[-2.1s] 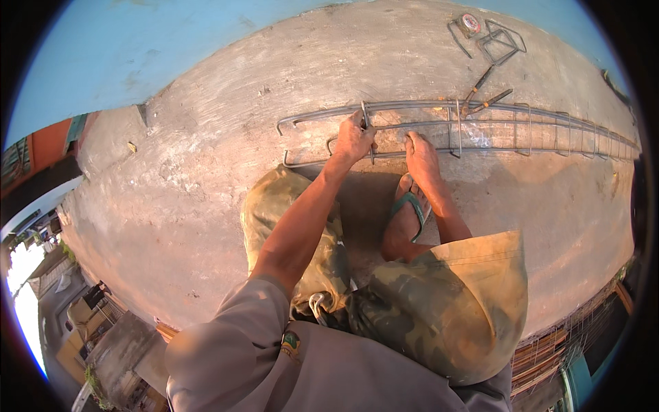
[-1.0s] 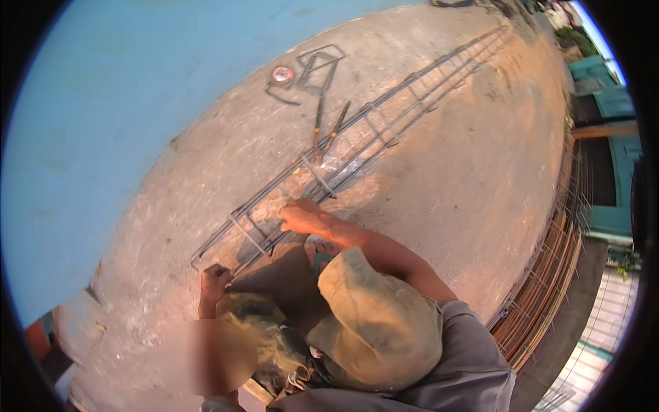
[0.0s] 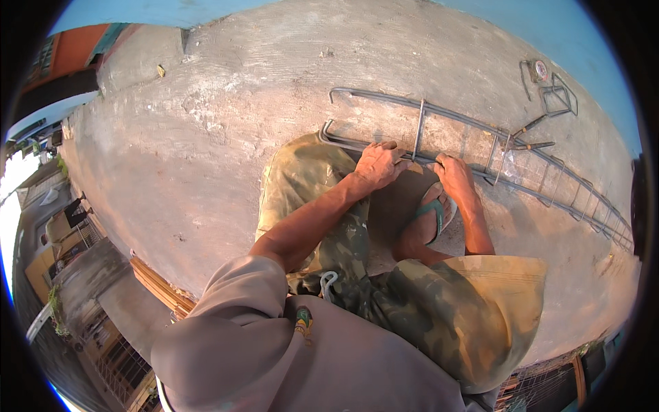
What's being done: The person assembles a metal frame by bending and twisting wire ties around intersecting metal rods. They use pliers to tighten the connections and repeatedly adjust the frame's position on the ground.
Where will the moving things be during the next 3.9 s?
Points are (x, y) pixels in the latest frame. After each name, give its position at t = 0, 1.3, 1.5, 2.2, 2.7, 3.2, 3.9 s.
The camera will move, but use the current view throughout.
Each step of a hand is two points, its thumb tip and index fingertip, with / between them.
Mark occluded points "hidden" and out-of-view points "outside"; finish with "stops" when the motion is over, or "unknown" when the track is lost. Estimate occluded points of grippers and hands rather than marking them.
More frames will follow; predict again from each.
left hand: (408, 165)/(403, 155) (411, 163)/(406, 164) (414, 164)/(407, 162) (410, 166)/(406, 159) (407, 164)/(408, 138) (410, 163)/(416, 154) (406, 169)/(417, 163)
right hand: (436, 166)/(441, 164) (398, 182)/(395, 198) (409, 173)/(404, 175) (433, 214)/(430, 202) (417, 164)/(415, 162) (413, 167)/(410, 167) (412, 169)/(412, 162)

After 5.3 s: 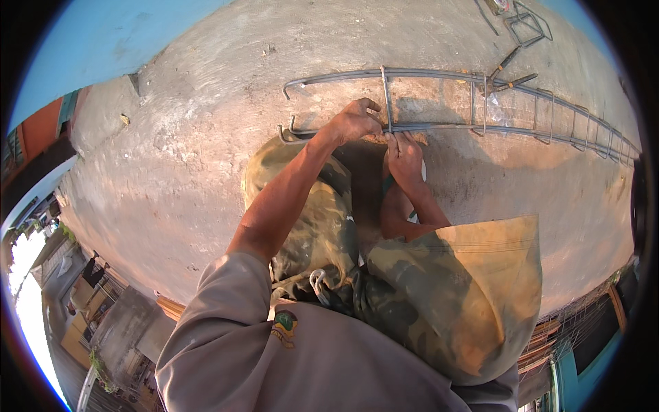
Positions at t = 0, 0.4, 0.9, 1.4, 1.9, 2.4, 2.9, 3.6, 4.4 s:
long-handled pincer pliers: (506, 76) (506, 76) (506, 76) (506, 76) (506, 76) (515, 73) (586, 172) (435, 147) (413, 164)
left hand: (377, 132)/(375, 110) (381, 130)/(383, 121) (390, 131)/(387, 131) (389, 132)/(383, 137) (390, 134)/(385, 136) (384, 139)/(386, 132) (387, 132)/(385, 133) (394, 127)/(391, 131) (397, 127)/(391, 132)
right hand: (390, 137)/(391, 134) (391, 139)/(390, 132) (394, 140)/(392, 139) (401, 133)/(405, 130) (498, 102)/(498, 90) (523, 91)/(522, 81) (605, 184)/(596, 163) (431, 171)/(431, 148) (421, 178)/(419, 168)

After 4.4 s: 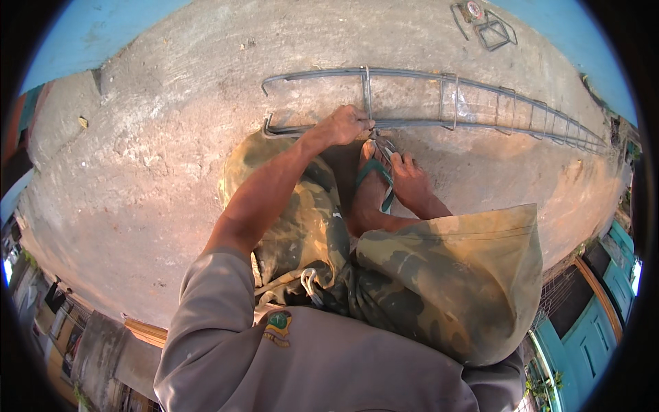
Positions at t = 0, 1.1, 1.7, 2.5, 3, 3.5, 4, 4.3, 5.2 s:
long-handled pincer pliers: (389, 158) (392, 170) (393, 168) (394, 172) (382, 159) (390, 170) (389, 169) (404, 176) (401, 93)
left hand: (372, 123)/(365, 129) (392, 132)/(400, 143) (400, 137)/(395, 146) (399, 148)/(397, 156) (396, 146)/(389, 150) (396, 149)/(388, 152) (395, 148)/(384, 147) (392, 138)/(399, 143) (390, 107)/(394, 112)
right hand: (396, 171)/(394, 161) (393, 173)/(391, 172) (398, 196)/(403, 187) (399, 207)/(397, 210) (383, 200)/(392, 198) (392, 203)/(392, 204) (397, 201)/(393, 204) (418, 196)/(407, 207) (422, 101)/(408, 100)

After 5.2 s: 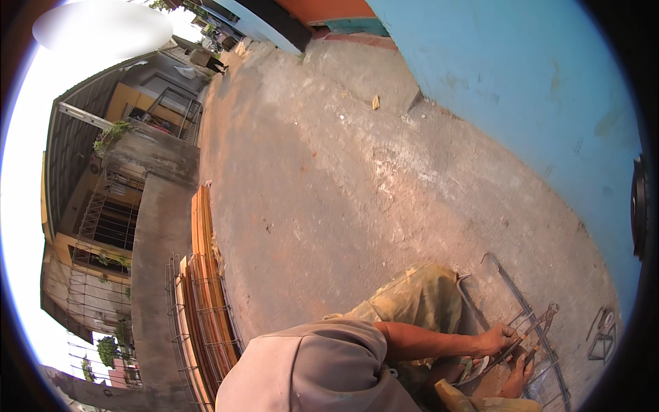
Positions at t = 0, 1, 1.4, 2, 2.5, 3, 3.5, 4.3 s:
long steel rebar cage: (530, 355) (538, 374) (536, 371) (537, 369) (538, 370) (538, 371) (535, 373) (541, 370)
long-handled pincer pliers: (525, 340) (575, 281) stops
left hand: (515, 342)/(512, 347) (504, 285)/(497, 287) (492, 265)/(488, 271) (516, 279)/(519, 262) (525, 307)/(525, 303) (528, 302)/(520, 297) (524, 299)/(526, 299) (524, 302)/(524, 302)
right hand: (530, 355)/(524, 348) (526, 353)/(522, 351) (527, 339)/(524, 338) (542, 323)/(538, 322) (533, 339)/(528, 336) (526, 311)/(525, 307) (522, 302)/(522, 301) (521, 310)/(521, 306)

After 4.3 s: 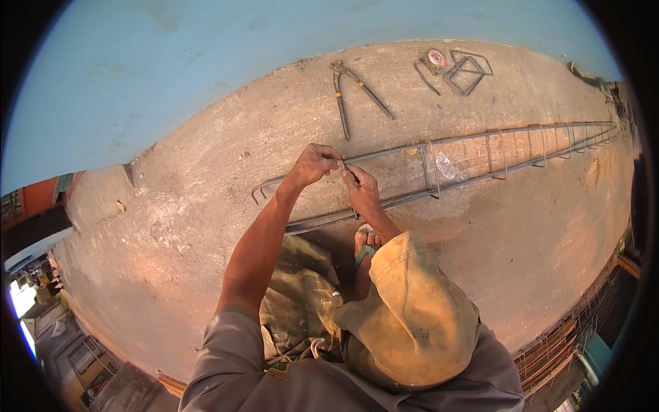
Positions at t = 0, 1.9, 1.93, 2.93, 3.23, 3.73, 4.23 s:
long steel rebar cage: (430, 169) (408, 166) (405, 165) (393, 169) (402, 175) (389, 178) (362, 183)
long-handled pincer pliers: (354, 96) (354, 96) (354, 96) (360, 90) (360, 88) (378, 125) (368, 139)
left hand: (338, 166)/(339, 164) (352, 165)/(345, 147) (353, 166)/(346, 147) (356, 163)/(352, 150) (294, 177)/(284, 177) (263, 208)/(264, 205) (270, 206)/(266, 205)
right hand: (344, 173)/(343, 169) (370, 177)/(371, 175) (374, 177)/(374, 174) (354, 107)/(374, 79) (366, 96)/(365, 76) (400, 123)/(390, 123) (397, 144)/(376, 137)

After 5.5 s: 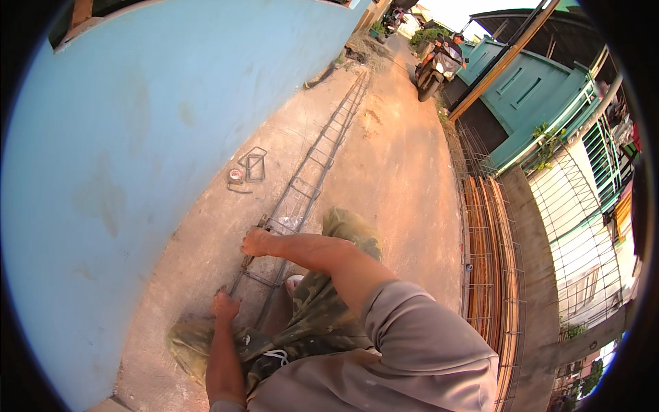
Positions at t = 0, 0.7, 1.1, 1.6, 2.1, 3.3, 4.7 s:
long steel rebar cage: (285, 224) (271, 227) (270, 216) (241, 244) (241, 244) (268, 236) (263, 237)
long-handled pincer pliers: (254, 243) (247, 249) (255, 233) (242, 250) (250, 245) (245, 234) (245, 234)
left hand: (240, 299)/(223, 287) (241, 277)/(237, 269) (245, 306)/(241, 315) (269, 259)/(247, 243) (270, 244)/(265, 239) (232, 319)/(231, 323) (257, 234)/(252, 224)
right hand: (251, 249)/(250, 247) (247, 255)/(249, 252) (259, 242)/(259, 239) (264, 241)/(264, 242) (268, 235)/(254, 226) (252, 215)/(251, 213) (258, 208)/(250, 209)

